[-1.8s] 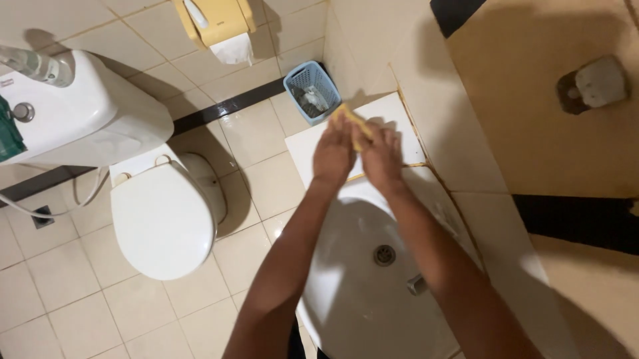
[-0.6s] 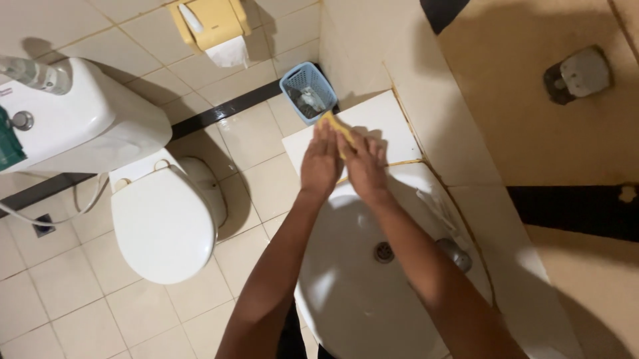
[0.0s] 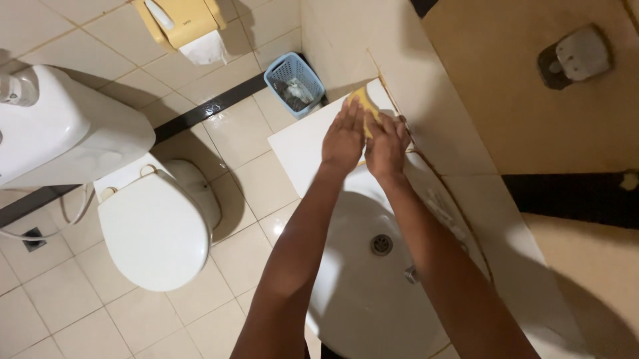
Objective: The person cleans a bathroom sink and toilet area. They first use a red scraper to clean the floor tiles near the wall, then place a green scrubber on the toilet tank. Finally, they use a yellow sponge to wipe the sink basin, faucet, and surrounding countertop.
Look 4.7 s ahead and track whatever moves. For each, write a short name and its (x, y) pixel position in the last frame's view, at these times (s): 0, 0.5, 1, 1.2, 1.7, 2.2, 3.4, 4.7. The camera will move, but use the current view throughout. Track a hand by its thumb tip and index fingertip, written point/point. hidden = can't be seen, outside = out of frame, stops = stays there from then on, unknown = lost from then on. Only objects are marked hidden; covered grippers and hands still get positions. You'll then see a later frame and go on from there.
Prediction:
yellow sponge: (364, 107) (298, 144) (317, 130) (354, 105) (371, 99) (288, 143) (348, 170) (275, 302)
left hand: (363, 136)/(361, 105) (302, 177)/(294, 152) (312, 156)/(310, 132) (346, 131)/(351, 105) (362, 129)/(367, 102) (285, 173)/(283, 150) (344, 203)/(342, 177) (283, 325)/(274, 302)
right hand: (371, 141)/(366, 112) (315, 175)/(302, 156) (331, 162)/(319, 137) (366, 135)/(358, 110) (375, 134)/(371, 107) (303, 177)/(290, 156) (363, 210)/(352, 183) (299, 331)/(281, 313)

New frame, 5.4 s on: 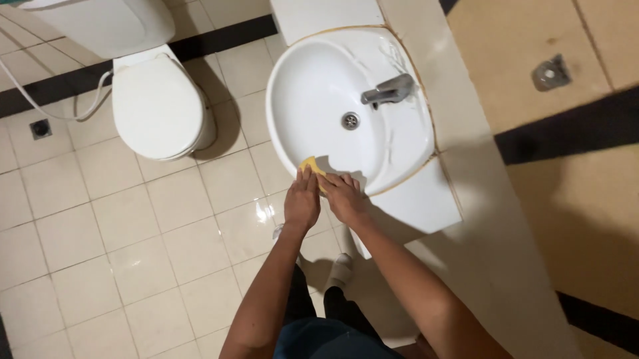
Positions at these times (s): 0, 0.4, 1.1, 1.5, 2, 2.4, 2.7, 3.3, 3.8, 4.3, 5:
yellow sponge: (313, 169) (371, 169) (403, 152) (424, 149) (435, 125) (417, 147) (415, 153) (407, 139) (341, 166) (303, 135) (314, 64)
left hand: (315, 188)/(313, 172) (372, 191)/(368, 167) (401, 179)/(403, 152) (408, 167)/(423, 148) (423, 138)/(432, 121) (405, 168)/(414, 152) (403, 173)/(410, 157) (401, 157)/(405, 142) (335, 187)/(335, 184) (298, 155)/(301, 142) (314, 88)/(315, 68)
right hand: (330, 192)/(318, 174) (386, 190)/(377, 174) (409, 180)/(408, 157) (414, 180)/(422, 157) (435, 148)/(439, 125) (418, 176)/(418, 155) (414, 185)/(414, 161) (411, 163)/(407, 145) (354, 189)/(347, 179) (310, 165)/(306, 154) (321, 88)/(315, 71)

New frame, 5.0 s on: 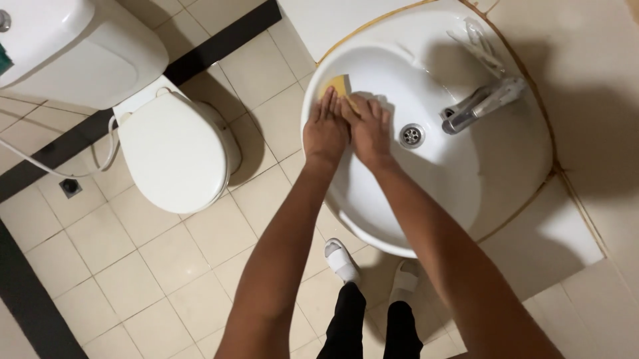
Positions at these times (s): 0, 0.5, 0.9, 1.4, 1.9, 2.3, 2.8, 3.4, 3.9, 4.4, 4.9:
yellow sponge: (337, 92) (404, 97) (413, 124) (401, 142) (386, 155) (375, 165) (364, 188) (364, 211) (368, 212) (342, 179) (322, 107)
left hand: (344, 121)/(340, 95) (401, 126)/(403, 104) (410, 154)/(415, 135) (399, 168)/(401, 152) (388, 183)/(388, 164) (380, 194)/(377, 174) (373, 217)/(364, 197) (373, 240)/(366, 227) (381, 242)/(369, 223) (359, 205)/(351, 179) (329, 139)/(327, 108)
right hand: (352, 121)/(340, 101) (413, 128)/(415, 105) (420, 153)/(425, 138) (405, 171)/(406, 156) (394, 183)/(394, 177) (387, 188)/(381, 179) (381, 212)/(371, 207) (392, 241)/(388, 239) (390, 238)/(382, 227) (372, 214)/(356, 185) (322, 148)/(330, 117)

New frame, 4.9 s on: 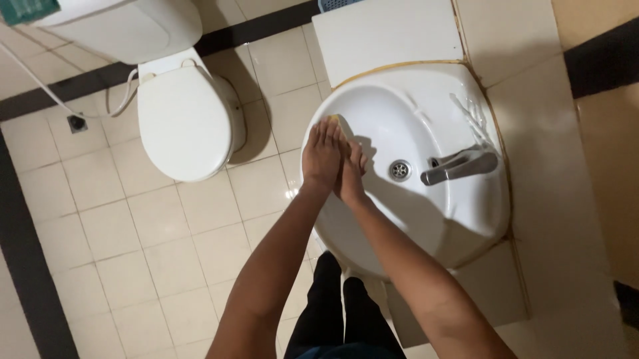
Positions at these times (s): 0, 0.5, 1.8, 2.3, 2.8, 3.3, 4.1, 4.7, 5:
yellow sponge: (334, 127) (327, 125) (378, 227) (355, 211) (342, 150) (350, 101) (296, 141) (353, 242) (393, 253)
left hand: (333, 158)/(339, 128) (339, 151)/(342, 124) (385, 249)/(376, 224) (363, 235)/(359, 210) (341, 179)/(350, 153) (339, 132)/(356, 109) (297, 176)/(301, 147) (351, 265)/(352, 238) (401, 270)/(390, 242)
right hand: (325, 164)/(339, 137) (337, 154)/(341, 135) (389, 246)/(382, 235) (368, 238)/(364, 213) (346, 181)/(354, 157) (336, 142)/(360, 112) (305, 189)/(306, 148) (367, 274)/(358, 244) (418, 283)/(400, 256)

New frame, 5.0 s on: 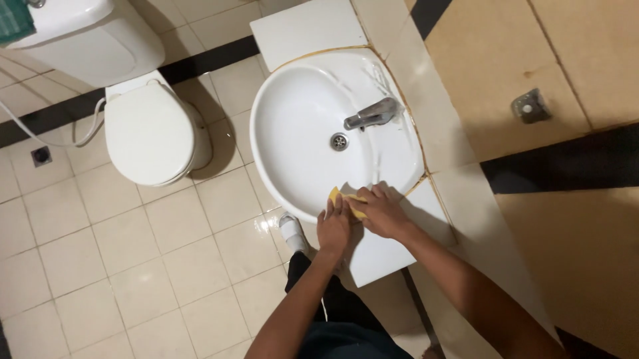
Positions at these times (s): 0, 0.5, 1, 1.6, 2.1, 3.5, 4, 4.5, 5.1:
yellow sponge: (345, 202) (392, 148) (379, 146) (306, 98) (318, 49) (349, 51) (338, 89) (356, 111) (356, 153)
left hand: (355, 220)/(344, 198) (388, 170)/(391, 146) (371, 172)/(378, 150) (313, 121)/(303, 96) (318, 70)/(319, 49) (334, 69)/(346, 46) (322, 113)/(330, 90) (350, 129)/(351, 116) (348, 184)/(354, 162)
right hand: (366, 220)/(348, 199) (396, 179)/(396, 151) (386, 177)/(382, 153) (331, 121)/(317, 95) (333, 80)/(330, 47) (339, 82)/(354, 53) (342, 109)/(336, 92) (356, 139)/(356, 115) (356, 178)/(358, 156)

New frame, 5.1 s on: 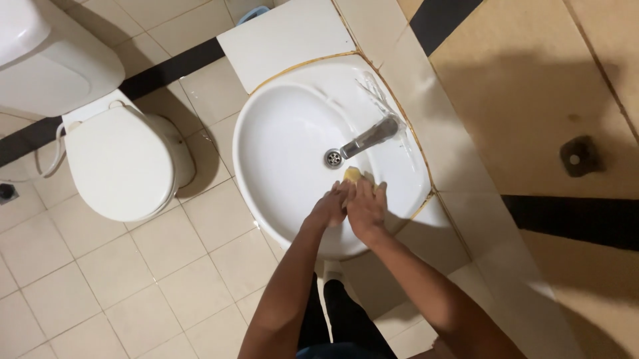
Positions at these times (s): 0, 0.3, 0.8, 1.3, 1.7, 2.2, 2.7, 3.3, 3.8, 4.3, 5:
yellow sponge: (352, 177) (333, 195) (297, 185) (308, 141) (335, 126) (341, 160) (318, 186) (264, 193) (301, 217) (338, 213) (365, 184)
left hand: (348, 211)/(351, 184) (331, 222)/(337, 198) (307, 212)/(301, 188) (301, 166)/(305, 141) (327, 155)/(339, 132) (338, 182)/(346, 169) (317, 208)/(318, 191) (274, 216)/(269, 197) (310, 245)/(302, 228) (347, 230)/(339, 225) (363, 201)/(356, 178)
right hand: (357, 206)/(356, 182) (338, 226)/(340, 203) (319, 216)/(305, 190) (327, 163)/(311, 141) (338, 161)/(342, 133) (342, 192)/(350, 168) (325, 221)/(323, 194) (282, 227)/(273, 210) (321, 245)/(314, 231) (350, 226)/(344, 218) (384, 203)/(369, 188)

